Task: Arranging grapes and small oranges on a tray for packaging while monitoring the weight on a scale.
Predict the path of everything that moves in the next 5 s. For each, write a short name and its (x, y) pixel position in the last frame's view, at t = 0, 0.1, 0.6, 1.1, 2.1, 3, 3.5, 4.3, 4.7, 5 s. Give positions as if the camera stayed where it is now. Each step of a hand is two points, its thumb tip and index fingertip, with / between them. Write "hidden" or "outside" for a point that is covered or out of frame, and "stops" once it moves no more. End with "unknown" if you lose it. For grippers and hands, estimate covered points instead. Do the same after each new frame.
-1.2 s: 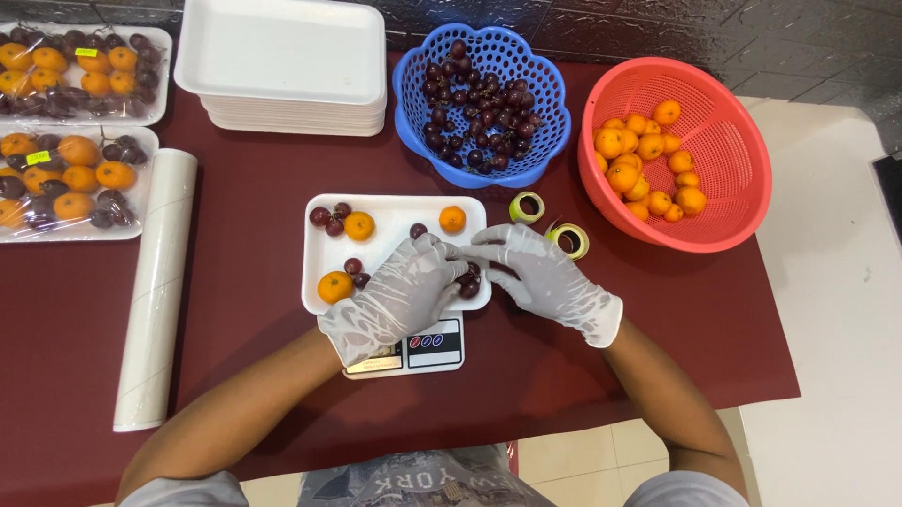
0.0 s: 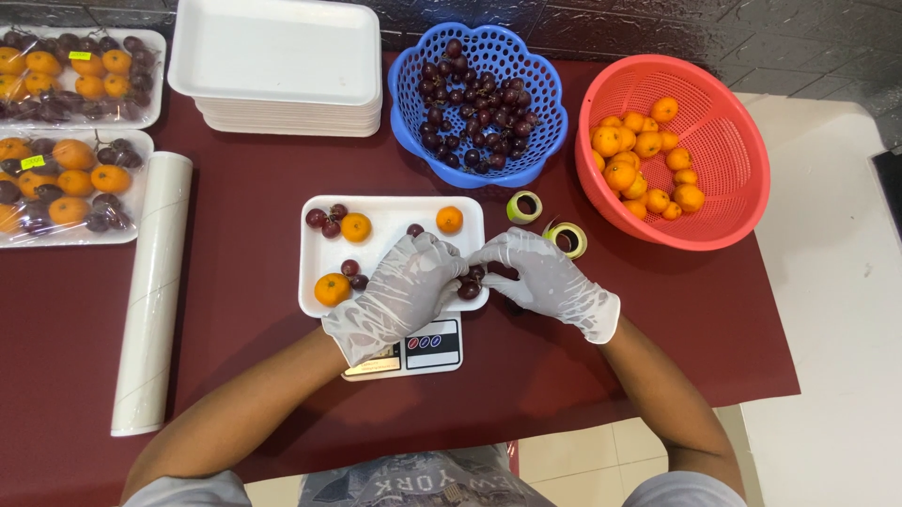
left hand: (465, 283)/(462, 266) (463, 287)/(462, 269) (454, 286)/(455, 276) (455, 284)/(456, 274) (436, 290)/(448, 268) (440, 296)/(452, 278) (444, 300)/(452, 273) (423, 277)/(418, 250) (392, 266)/(391, 246) (375, 266)/(373, 247)
right hand: (478, 280)/(474, 263) (480, 281)/(474, 264) (480, 281)/(474, 263) (483, 285)/(478, 268) (481, 287)/(472, 264) (479, 295)/(475, 273) (481, 298)/(472, 267) (476, 281)/(472, 256) (445, 274)/(445, 248) (416, 271)/(406, 233)

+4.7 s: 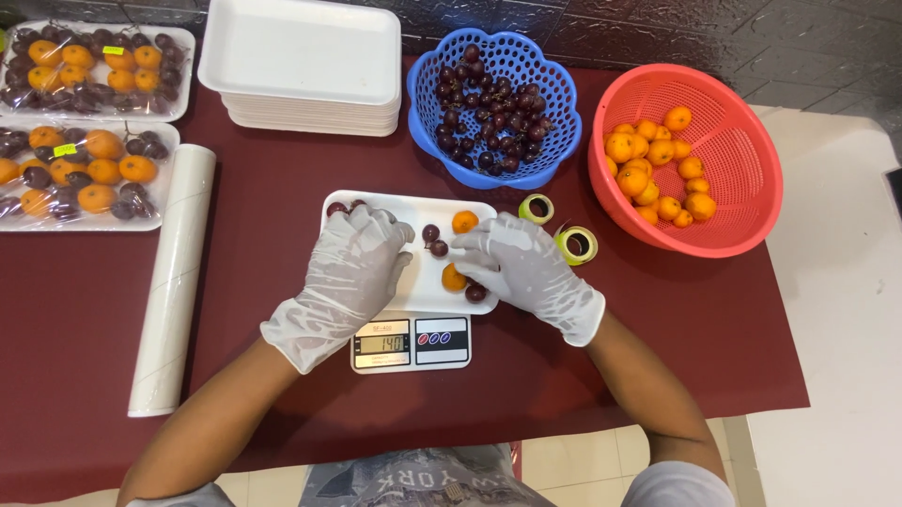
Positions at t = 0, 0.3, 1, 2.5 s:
left hand: (406, 261)/(405, 241) (389, 260)/(388, 241) (368, 235)/(365, 211) (314, 253)/(298, 289)
right hand: (457, 270)/(458, 245) (428, 268)/(420, 230) (443, 246)/(443, 235) (511, 247)/(489, 233)

